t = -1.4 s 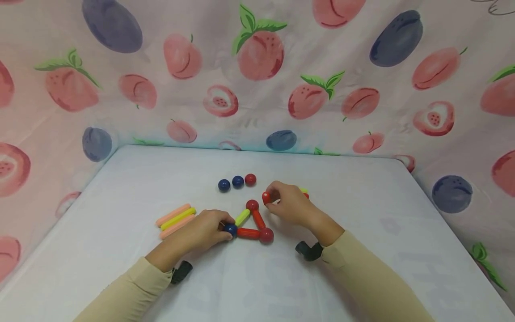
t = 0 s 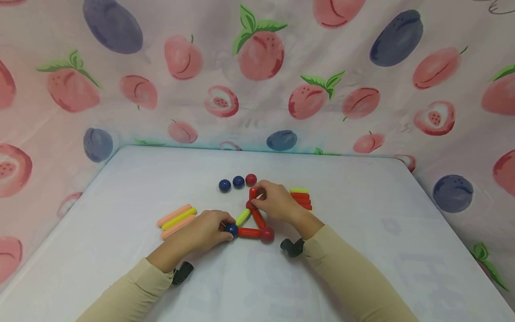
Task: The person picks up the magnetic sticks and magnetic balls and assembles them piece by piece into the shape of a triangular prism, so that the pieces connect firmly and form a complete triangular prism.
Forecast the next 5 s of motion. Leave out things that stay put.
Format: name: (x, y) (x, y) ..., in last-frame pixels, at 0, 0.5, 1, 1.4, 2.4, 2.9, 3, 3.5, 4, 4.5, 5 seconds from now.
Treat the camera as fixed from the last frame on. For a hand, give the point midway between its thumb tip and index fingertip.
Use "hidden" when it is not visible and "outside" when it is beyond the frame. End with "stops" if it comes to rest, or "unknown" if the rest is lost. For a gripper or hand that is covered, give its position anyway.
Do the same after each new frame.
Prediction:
short red magnetic stick: (253, 194) (248, 193) (248, 193) (248, 193) (248, 193) (248, 193) (248, 193) (248, 193) (242, 195) (232, 202) (232, 202)
short yellow magnetic stick: hidden hidden hidden (299, 213) (298, 213) (275, 212) (272, 214) (268, 217) (267, 216) (267, 211) (267, 210)
left hand: (237, 232) (237, 232) (237, 232) (236, 232) (236, 232) (237, 232) (237, 232) (237, 232) (237, 237) (236, 235) (234, 202)
right hand: (253, 197) (259, 198) (285, 204) (298, 211) (296, 214) (276, 214) (272, 215) (268, 216) stops

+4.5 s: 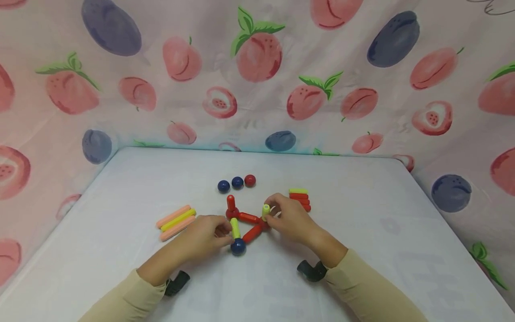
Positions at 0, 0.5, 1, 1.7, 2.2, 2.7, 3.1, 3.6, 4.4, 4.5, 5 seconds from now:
short red magnetic stick: (231, 203) (231, 202) (228, 209) (226, 208) (219, 208) stops
short yellow magnetic stick: (266, 211) (266, 210) (264, 205) (260, 202) (255, 203) stops
red magnetic ball: (249, 181) (249, 181) (249, 181) (249, 181) (249, 181) (249, 181) (249, 181) (256, 187) (250, 183) (247, 185) (227, 197)
left hand: (235, 236) (233, 203) (232, 211) (229, 212) (223, 211) (222, 212) (223, 212) (222, 212) (222, 206) stops
right hand: (265, 213) (266, 213) (265, 206) (260, 202) (255, 203) (260, 180) (252, 179) (255, 185) (251, 182) (247, 185) (229, 196)

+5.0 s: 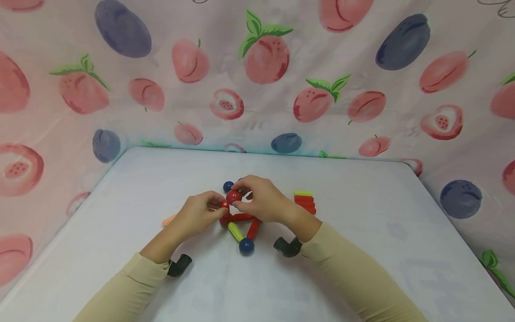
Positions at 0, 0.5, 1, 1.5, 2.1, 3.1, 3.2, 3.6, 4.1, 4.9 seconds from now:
red magnetic ball: (233, 198) (225, 201) (224, 201) (223, 200) (220, 202) stops
blue magnetic ball: (242, 184) (242, 184) (242, 184) (242, 184) (242, 184) (242, 184) (243, 184) (251, 186) (253, 189) (256, 183)
right hand: (235, 197) (227, 200) (243, 194) (256, 197) (254, 199) (245, 181) (244, 181) (251, 184) (253, 188) (256, 181)

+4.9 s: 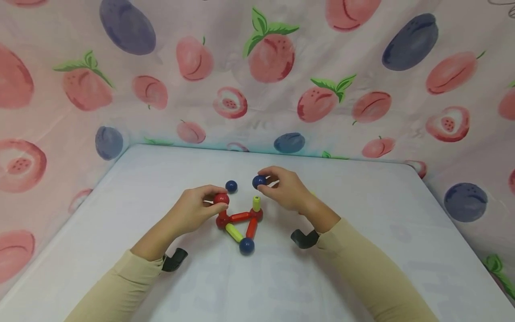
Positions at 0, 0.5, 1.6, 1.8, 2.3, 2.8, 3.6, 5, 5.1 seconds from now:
short red magnetic stick: (222, 213) (222, 213) (221, 220) (221, 222) (221, 221) (221, 222) (230, 228) stops
red magnetic ball: (221, 200) (221, 200) (220, 208) (221, 208) (220, 208) (219, 208) (228, 215) stops
blue magnetic ball: (259, 182) (256, 190) (256, 191) (254, 194) (256, 197) (256, 197) (251, 187) stops
left hand: (228, 200) (228, 200) (227, 208) (227, 207) (226, 210) (225, 215) (236, 220) stops
right hand: (259, 181) (255, 188) (255, 190) (255, 193) (254, 197) (254, 198) (251, 188) (299, 204) (305, 208)

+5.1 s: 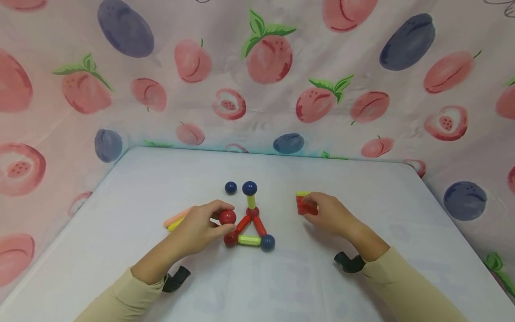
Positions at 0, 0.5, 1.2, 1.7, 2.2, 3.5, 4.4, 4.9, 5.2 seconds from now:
triangle of magnetic sticks and balls: (251, 232) (251, 232) (251, 232) (250, 232) (251, 232) (247, 229) (243, 230) (234, 228) (233, 228)
short red magnetic stick: (229, 230) (230, 230) (230, 230) (229, 230) (229, 229) (245, 243) (244, 246) (236, 243) (235, 244)
short yellow magnetic stick: (251, 202) (251, 202) (251, 202) (251, 202) (251, 203) (228, 212) (224, 217) (216, 217) (215, 217)
red magnetic ball: (228, 217) (228, 217) (229, 216) (229, 216) (229, 217) (243, 231) (243, 234) (234, 233) (234, 232)
blue magnetic ball: (249, 188) (249, 188) (249, 188) (249, 188) (249, 188) (222, 199) (222, 206) (213, 204) (212, 203)
short red magnetic stick: (307, 211) (307, 213) (290, 215) (272, 231) (271, 232) (268, 209) (261, 208) (252, 206) (251, 207)
right hand: (304, 209) (308, 215) (288, 220) (271, 233) (268, 237) (266, 215) (259, 213) (250, 212) (250, 207)

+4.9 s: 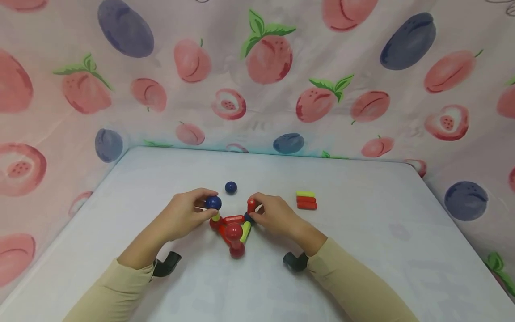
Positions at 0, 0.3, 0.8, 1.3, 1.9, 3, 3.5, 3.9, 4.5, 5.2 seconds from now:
triangle of magnetic sticks and balls: (234, 228) (233, 228) (234, 228) (234, 229) (234, 229) (234, 229) (234, 229) (234, 229) (234, 230) (253, 222)
short red magnetic stick: (236, 243) (235, 244) (235, 244) (235, 244) (235, 244) (235, 244) (235, 244) (235, 244) (235, 244) (263, 229)
short yellow magnetic stick: (216, 216) (215, 217) (215, 217) (215, 217) (214, 216) (215, 217) (214, 218) (215, 218) (215, 217) (233, 213)
red magnetic ball: (234, 233) (234, 232) (234, 232) (234, 232) (234, 232) (234, 232) (234, 232) (234, 232) (234, 232) (263, 218)
blue magnetic ball: (213, 204) (212, 203) (213, 203) (212, 203) (213, 203) (212, 205) (211, 205) (212, 204) (212, 203) (233, 199)
short red magnetic stick: (252, 206) (251, 207) (251, 207) (250, 208) (250, 208) (250, 208) (250, 208) (250, 211) (250, 211) (262, 197)
blue magnetic ball: (231, 188) (231, 188) (231, 188) (231, 188) (231, 187) (256, 186) (254, 194) (251, 198) (251, 199) (262, 184)
left hand: (220, 204) (218, 204) (218, 204) (218, 203) (218, 203) (217, 205) (217, 206) (218, 205) (219, 204) (237, 199)
right hand: (250, 212) (250, 206) (250, 208) (247, 185) (234, 185) (254, 186) (253, 194) (250, 197) (250, 199) (263, 183)

